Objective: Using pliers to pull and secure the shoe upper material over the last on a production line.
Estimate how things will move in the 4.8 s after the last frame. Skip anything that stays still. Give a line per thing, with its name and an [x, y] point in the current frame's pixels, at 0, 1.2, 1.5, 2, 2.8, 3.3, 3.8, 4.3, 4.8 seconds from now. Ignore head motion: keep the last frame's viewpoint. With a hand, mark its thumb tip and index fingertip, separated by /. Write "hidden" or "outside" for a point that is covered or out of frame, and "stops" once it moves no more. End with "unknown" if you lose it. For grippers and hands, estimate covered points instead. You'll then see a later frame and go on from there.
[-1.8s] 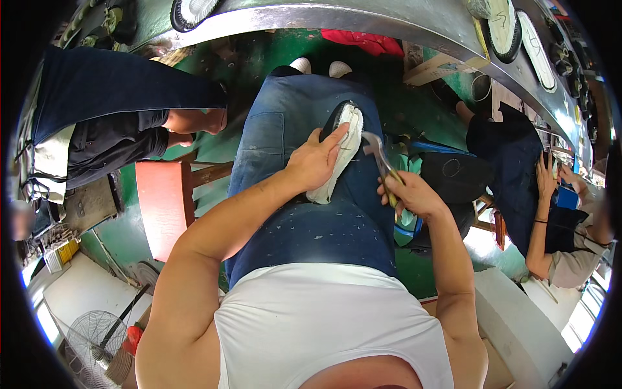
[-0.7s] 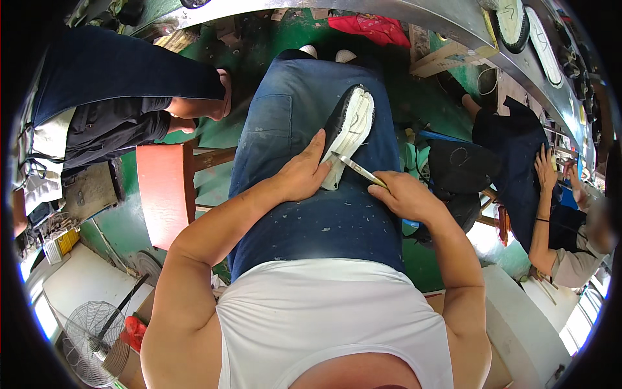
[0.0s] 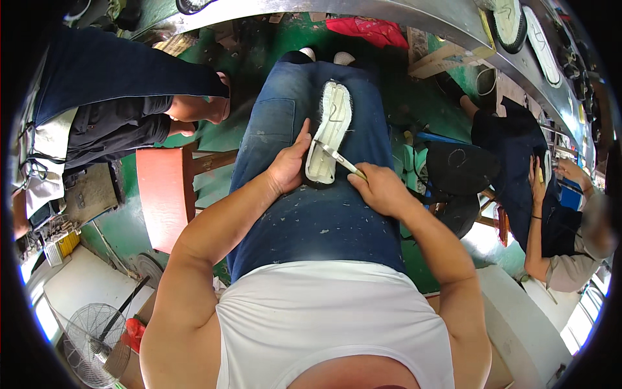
metal lasting pliers: [340, 159] [360, 139] [386, 136] [382, 145] [559, 76] [588, 155] [379, 88] [395, 140] [320, 134]
black shoe on a last, white insole: [328, 132] [340, 124] [327, 116] outside outside outside outside hidden hidden
black shoe on a last, white insole: [540, 46] [540, 46] [540, 46] [540, 46] [540, 46] [576, 125] [350, 142] [333, 130] [296, 129]
left hand: [310, 132]/[310, 121] [341, 154]/[312, 114] [317, 143]/[314, 105] outside outside [394, 111]/[398, 101] [333, 180]/[319, 134] [365, 94]/[359, 75] [285, 96]/[287, 72]
right hand: [350, 175]/[360, 175] [357, 150]/[368, 151] [387, 151]/[385, 162] [376, 160]/[380, 168] [555, 85]/[560, 85] [594, 173]/[599, 152] [392, 109]/[397, 92] [388, 171]/[386, 161] [323, 164]/[313, 153]

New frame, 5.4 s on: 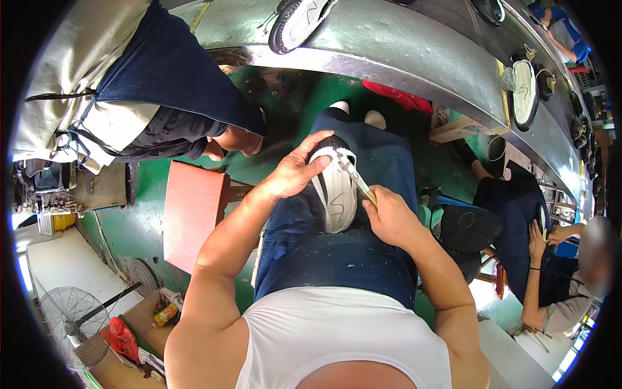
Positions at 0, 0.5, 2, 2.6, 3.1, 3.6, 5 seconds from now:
metal lasting pliers: [357, 178] [351, 145] [413, 161] [383, 208] [387, 194] [398, 177] [390, 200]
black shoe on a last, white insole: [336, 185] [337, 183] [372, 193] [374, 194] [375, 185] [380, 187] [374, 193]
left hand: [328, 158]/[334, 136] [331, 149]/[332, 130] [361, 203]/[370, 168] [364, 208]/[358, 185] [362, 185]/[359, 166] [373, 200]/[382, 177] [359, 182]/[367, 172]
right hand: [366, 201]/[369, 191] [366, 166]/[367, 167] [408, 179]/[403, 189] [400, 227]/[403, 211] [398, 214]/[404, 202] [402, 193]/[405, 192] [413, 225]/[413, 197]

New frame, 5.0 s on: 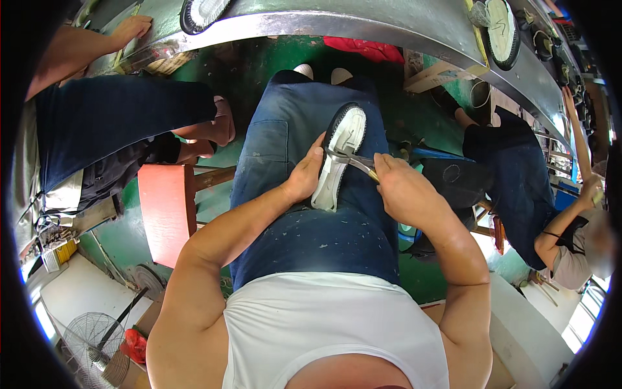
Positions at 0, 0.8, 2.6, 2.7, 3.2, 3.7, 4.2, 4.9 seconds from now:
metal lasting pliers: [354, 161] [353, 166] [535, 60] [535, 60] [554, 120] [431, 146] [362, 152] [349, 130]
black shoe on a last, white insole: [338, 156] [337, 153] outside outside outside outside stops
black shoe on a last, white insole: [502, 32] [502, 32] [516, 32] [518, 34] [541, 71] [363, 107] [329, 145] [322, 138]
left hand: [318, 145]/[329, 133] [331, 149]/[319, 127] outside outside outside [345, 48]/[335, 14] [328, 115]/[326, 82] [319, 109]/[319, 81]
right hand: [385, 187]/[381, 155] [350, 188]/[345, 185] [514, 60]/[521, 70] [515, 61]/[518, 69] [535, 120]/[533, 112] [401, 187]/[411, 157] [360, 184]/[355, 169] [359, 155]/[361, 145]

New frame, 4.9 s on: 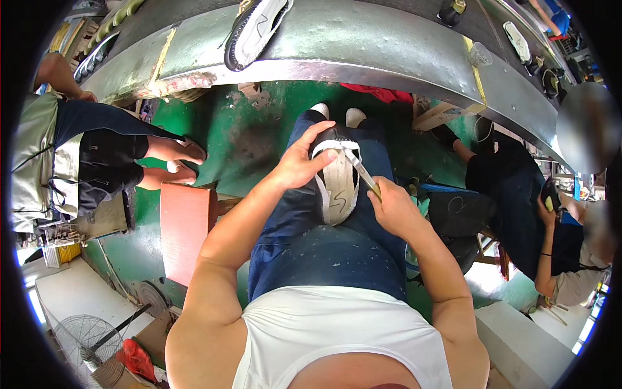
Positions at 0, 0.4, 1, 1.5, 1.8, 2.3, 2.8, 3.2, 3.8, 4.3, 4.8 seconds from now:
metal lasting pliers: [361, 170] [385, 173] [397, 148] [381, 162] [382, 197] [362, 203] [369, 175] [385, 176] [367, 187] [406, 194] [380, 198]
black shoe on a last, white insole: [337, 177] [339, 179] [351, 175] [350, 180] [356, 178] [357, 180] [358, 176] [355, 176] [357, 178] [350, 172] [350, 183]
left hand: [335, 151]/[335, 125] [338, 148]/[337, 127] [341, 164]/[353, 132] [334, 193]/[345, 161] [342, 206]/[329, 168] [332, 175]/[335, 170] [338, 176]/[336, 160] [348, 181]/[355, 157] [345, 202]/[329, 168] [335, 177]/[373, 119] [338, 152]/[352, 162]
right hand: [369, 193]/[371, 184] [379, 205]/[378, 198] [377, 171]/[387, 169] [373, 190]/[383, 176] [390, 217]/[392, 203] [376, 222]/[378, 210] [384, 195]/[386, 177] [392, 194]/[395, 195] [374, 200]/[380, 197] [393, 215]/[394, 205] [389, 220]/[389, 204]

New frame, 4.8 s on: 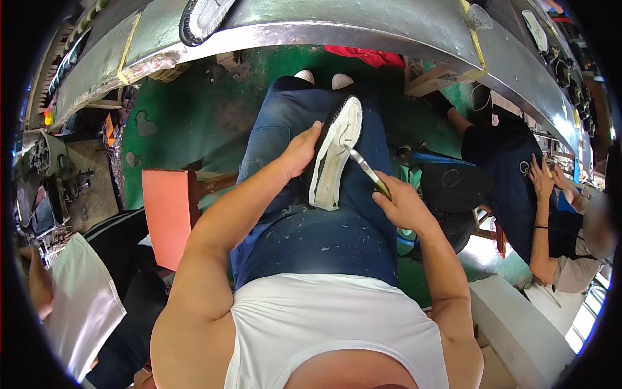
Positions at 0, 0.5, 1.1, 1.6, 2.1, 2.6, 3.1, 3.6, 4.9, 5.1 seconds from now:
metal lasting pliers: [366, 169] [346, 154] [362, 159] [370, 141] [343, 179] [348, 204] [370, 172] [379, 154] outside outside
black shoe on a last, white insole: [334, 153] [330, 153] [336, 148] [331, 151] [330, 151] [336, 152] [337, 154] [325, 144] outside outside
left hand: [320, 121]/[336, 130] [314, 128]/[332, 133] [338, 128]/[337, 120] [339, 134]/[336, 127] [339, 134]/[340, 127] [333, 162]/[320, 128] [335, 184]/[315, 144] [327, 122]/[324, 119] outside outside
right hand: [377, 194]/[377, 175] [356, 177]/[363, 173] [375, 175]/[363, 181] [376, 156]/[384, 170] [357, 198]/[362, 186] [360, 220]/[369, 212] [381, 195]/[381, 203] [383, 174]/[380, 185] outside outside

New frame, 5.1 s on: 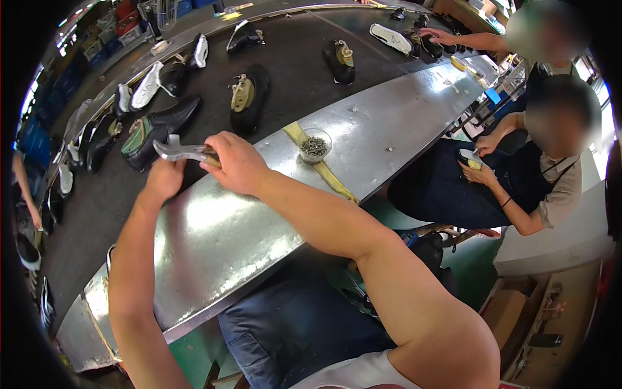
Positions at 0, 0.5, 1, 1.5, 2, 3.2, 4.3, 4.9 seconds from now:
metal lasting pliers: [187, 152] [175, 196] [188, 212] [404, 64] [442, 56] [283, 151] [186, 70] [181, 101]
black shoe with loose white lining: [392, 39] [392, 39] [392, 39] [392, 39] [392, 39] [245, 156] [103, 333] [82, 340]
black shoe with white bottom edge: hidden hidden [179, 69] [179, 69] [179, 69] [179, 69] [171, 85] [171, 79]
left hand: [183, 160]/[182, 158] [181, 188]/[179, 198] [182, 199]/[180, 206] [177, 213]/[171, 201] [174, 227]/[166, 213] [217, 124]/[210, 141] [114, 340]/[107, 338] [71, 329]/[86, 332]
right hand: [206, 167]/[211, 147] [202, 199]/[198, 178] [210, 219]/[205, 195] [389, 69]/[390, 80] [444, 40]/[435, 54] [256, 141]/[260, 139] [184, 86]/[196, 74] [175, 84]/[184, 84]

